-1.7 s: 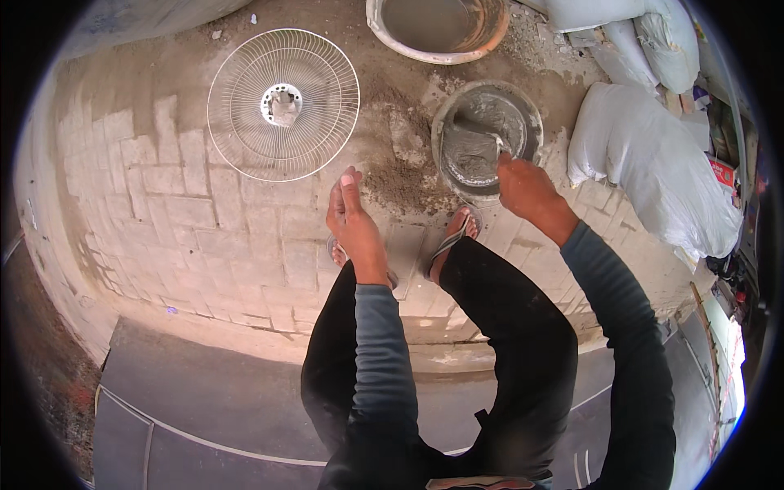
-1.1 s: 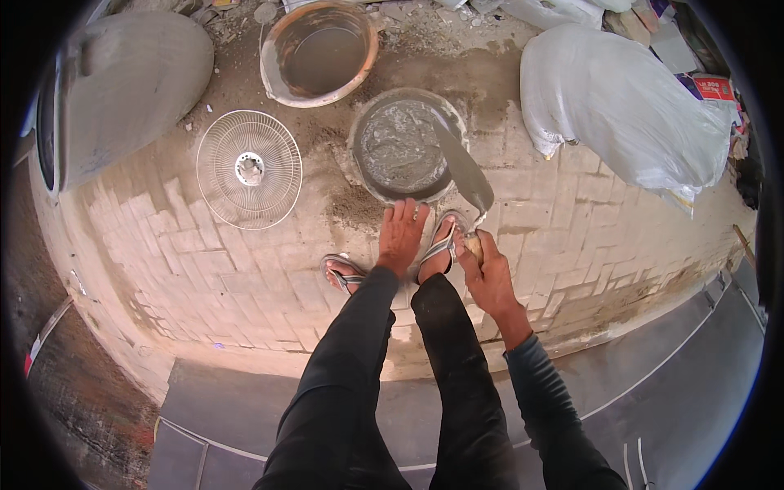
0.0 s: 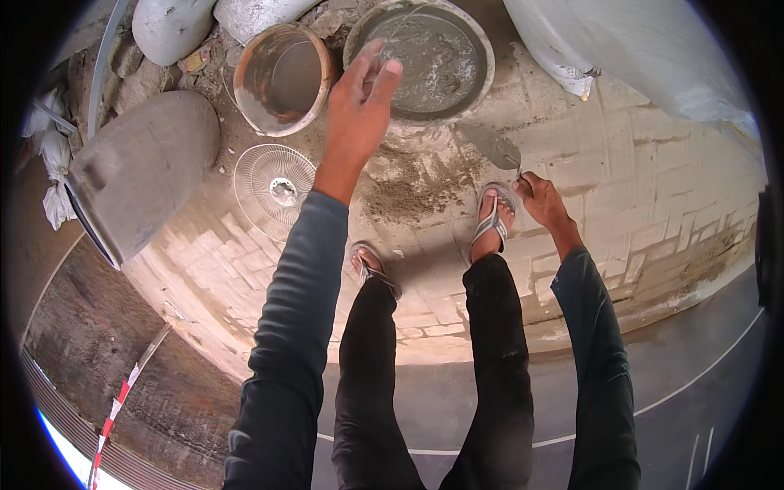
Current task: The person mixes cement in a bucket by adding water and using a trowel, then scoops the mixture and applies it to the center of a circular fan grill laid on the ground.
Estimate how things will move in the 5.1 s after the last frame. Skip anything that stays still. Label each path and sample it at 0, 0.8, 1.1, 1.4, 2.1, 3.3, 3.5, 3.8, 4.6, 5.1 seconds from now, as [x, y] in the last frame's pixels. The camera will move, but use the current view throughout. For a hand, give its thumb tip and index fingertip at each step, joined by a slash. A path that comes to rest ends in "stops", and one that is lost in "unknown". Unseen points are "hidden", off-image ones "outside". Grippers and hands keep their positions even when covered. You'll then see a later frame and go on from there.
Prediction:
metal trowel with wooden handle: [502, 157] [382, 144] [402, 89] [424, 176] [507, 185] [475, 92] [487, 167] [400, 141] [419, 209] [427, 210]
left hand: [397, 66]/[383, 57] [370, 202]/[345, 188] [369, 176]/[347, 161] [385, 214]/[369, 193] [399, 190]/[385, 166] [395, 180]/[375, 146] [377, 223]/[356, 206] [374, 211]/[351, 206] [400, 198]/[385, 179] [337, 242]/[317, 225]
right hand: [516, 184]/[523, 183] [415, 159]/[403, 143] [412, 127]/[413, 105] [455, 193]/[445, 174] [504, 205]/[498, 214] [460, 146]/[478, 142] [478, 215]/[491, 200] [429, 177]/[427, 160] [424, 235]/[430, 241] [436, 250]/[434, 253]

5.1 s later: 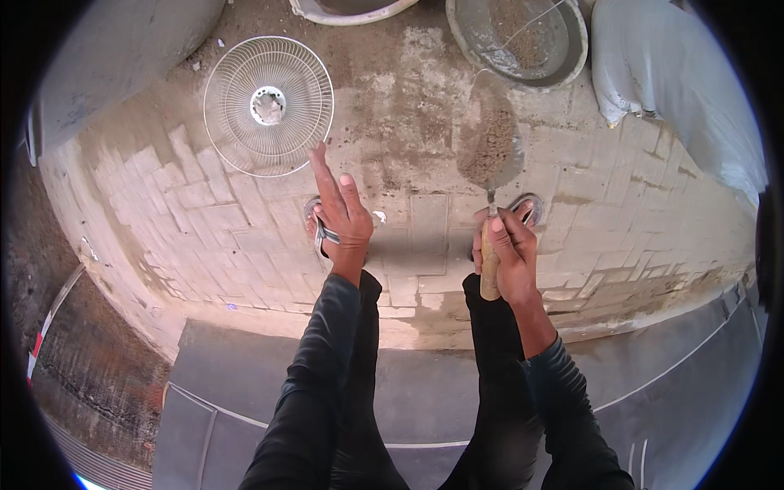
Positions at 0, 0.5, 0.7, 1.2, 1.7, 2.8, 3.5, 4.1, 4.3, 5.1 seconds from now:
metal trowel with wooden handle: [490, 165] [638, 120] [724, 251] hidden hidden hidden [727, 274] [751, 203] [753, 208] hidden
white circular wire fan grill: [268, 105] [268, 105] [268, 105] [268, 105] [268, 105] [268, 105] [253, 146] [501, 29] [487, 27] [492, 31]
white woven sack of sand: [674, 86] [674, 86] [674, 86] [626, 66] [651, 94] [715, 98] stops
left hand: [349, 175]/[321, 148] [425, 212]/[395, 170] [605, 193]/[593, 122] unknown
right hand: [492, 214]/[478, 218] [612, 179]/[618, 168] [703, 310]/[702, 291] [727, 131]/[720, 124] [670, 120]/[659, 107] [703, 187]/[691, 188] [740, 212]/[728, 207] [758, 219]/[747, 236] unknown

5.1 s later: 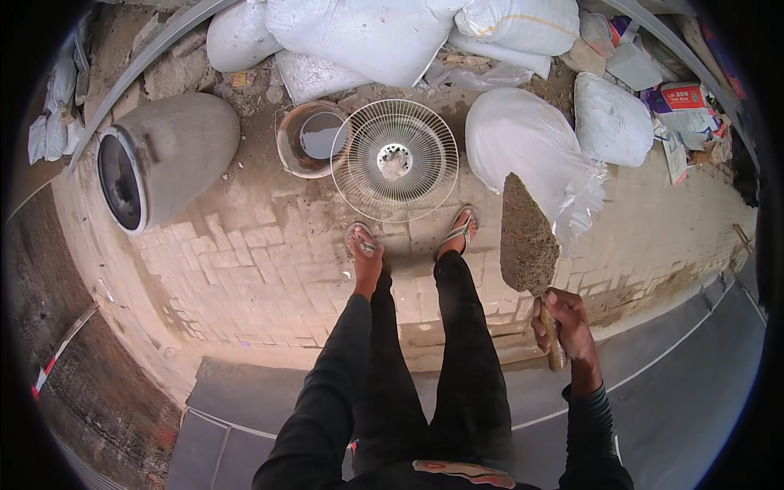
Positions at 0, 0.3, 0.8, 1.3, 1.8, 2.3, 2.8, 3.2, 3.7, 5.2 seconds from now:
metal trowel with wooden handle: [530, 263] [441, 200] [426, 170] [434, 163] [429, 174] [430, 172] [462, 180] [477, 173] [504, 176] [502, 164]
white circular wire fan grill: [394, 160] [396, 162] [388, 164] [384, 170] [386, 173] [389, 177] [392, 192] [392, 186] [412, 171] [413, 178]
left hand: [379, 245]/[355, 236] [360, 207]/[349, 207] [339, 197]/[346, 198] [333, 202]/[342, 203] [333, 206]/[343, 207] [333, 206]/[344, 208] [338, 230]/[349, 229] [339, 230]/[349, 228] [355, 203]/[366, 206] [348, 179]/[357, 185]
right hand: [554, 289]/[539, 313] [459, 216]/[457, 235] [435, 183]/[440, 199] [437, 189]/[445, 197] [432, 199]/[443, 198] [436, 205]/[445, 199] [453, 219]/[463, 217] [454, 215]/[467, 213] [475, 214]/[482, 212] [479, 200]/[487, 197]

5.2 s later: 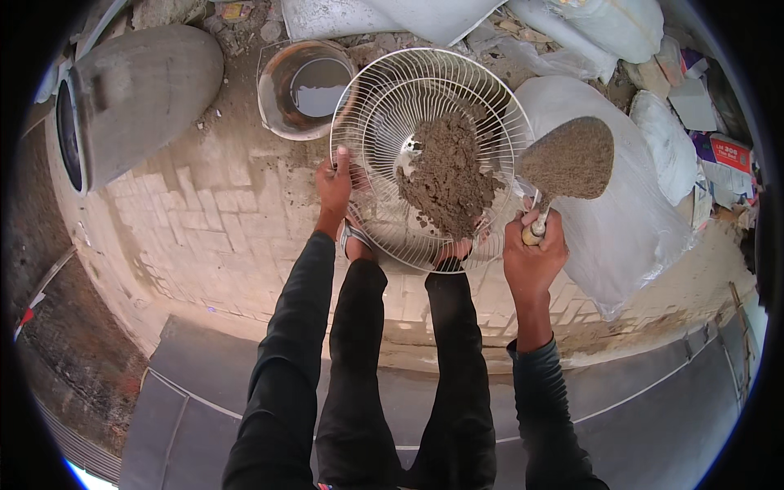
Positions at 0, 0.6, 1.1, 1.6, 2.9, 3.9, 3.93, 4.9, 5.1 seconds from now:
metal trowel with wooden handle: [560, 174] [528, 145] [522, 140] [536, 182] [493, 160] [547, 216] [548, 215] [121, 302] hidden
white circular wire fan grill: [429, 159] [409, 149] [400, 141] [422, 146] [401, 149] [404, 142] [403, 141] [103, 304] [23, 249]
left hand: [340, 145]/[351, 154] [318, 138]/[324, 149] [306, 134]/[315, 142] [332, 127]/[335, 132] [307, 164]/[321, 176] [315, 177]/[329, 188] [316, 179]/[331, 190] [124, 342]/[130, 338] [25, 275]/[28, 260]
right hand: [518, 213]/[530, 214] [506, 192]/[515, 194] [499, 185]/[506, 184] [516, 208]/[524, 212] [509, 219]/[522, 204] [535, 278]/[551, 265] [536, 280]/[551, 267] [109, 303]/[124, 294] unknown

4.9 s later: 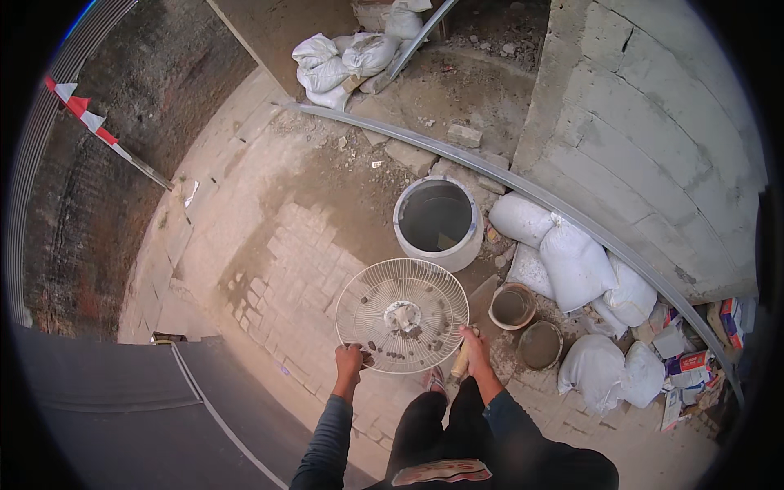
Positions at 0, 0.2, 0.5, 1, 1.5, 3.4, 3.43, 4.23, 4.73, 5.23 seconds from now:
metal trowel with wooden handle: [472, 333] [466, 238] [465, 143] [489, 225] [459, 299] [529, 359] [529, 358] [530, 360] [538, 341] [530, 365]
white circular wire fan grill: [402, 317] [388, 222] [406, 111] [414, 208] [371, 240] [484, 371] stops
left hand: [353, 343]/[360, 346] [345, 216]/[331, 207] [364, 97]/[358, 99] [358, 212]/[361, 203] [322, 247]/[321, 233] [463, 387]/[449, 369] stops
right hand: [461, 328]/[464, 331] [458, 239]/[459, 242] [464, 123]/[466, 127] [455, 236]/[466, 240] [437, 301]/[435, 313] [522, 375]/[525, 373] [522, 375]/[525, 373] [522, 378]/[524, 376] [535, 357]/[534, 357] [525, 385]/[527, 382]

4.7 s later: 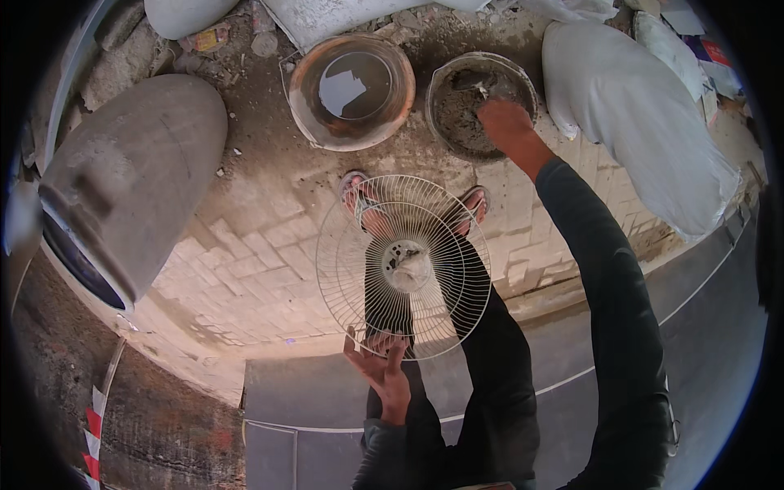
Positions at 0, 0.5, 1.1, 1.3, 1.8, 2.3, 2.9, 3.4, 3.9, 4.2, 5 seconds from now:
metal trowel with wooden handle: [473, 83] [495, 133] [486, 117] [510, 138] [493, 136] [567, 162] [681, 264] [657, 144] hidden hidden [648, 168]
white circular wire fan grill: [405, 266] [406, 262] [413, 252] [408, 255] [410, 242] [449, 117] [497, 108] stops
white woven sack of sand: [637, 122] [637, 122] [637, 122] [637, 122] [637, 122] [637, 122] [637, 122] [642, 121] [650, 126] stops
left hand: [399, 344]/[353, 329] [399, 345]/[355, 329] [397, 344]/[347, 325] [390, 345]/[341, 328] [384, 331]/[333, 316] [408, 177]/[379, 155] [489, 181]/[450, 135] [684, 163]/[676, 145] [699, 152]/[690, 153] [700, 156]/[696, 160] [693, 162]/[687, 160]
right hand: [494, 121]/[491, 119] [512, 181]/[513, 169] [497, 159]/[498, 148] [522, 199]/[527, 185] [491, 183]/[499, 175] [549, 210]/[553, 207] [655, 322]/[641, 309] [643, 156]/[641, 151] [593, 123]/[588, 105] [608, 132]/[601, 117] [656, 176]/[649, 193]

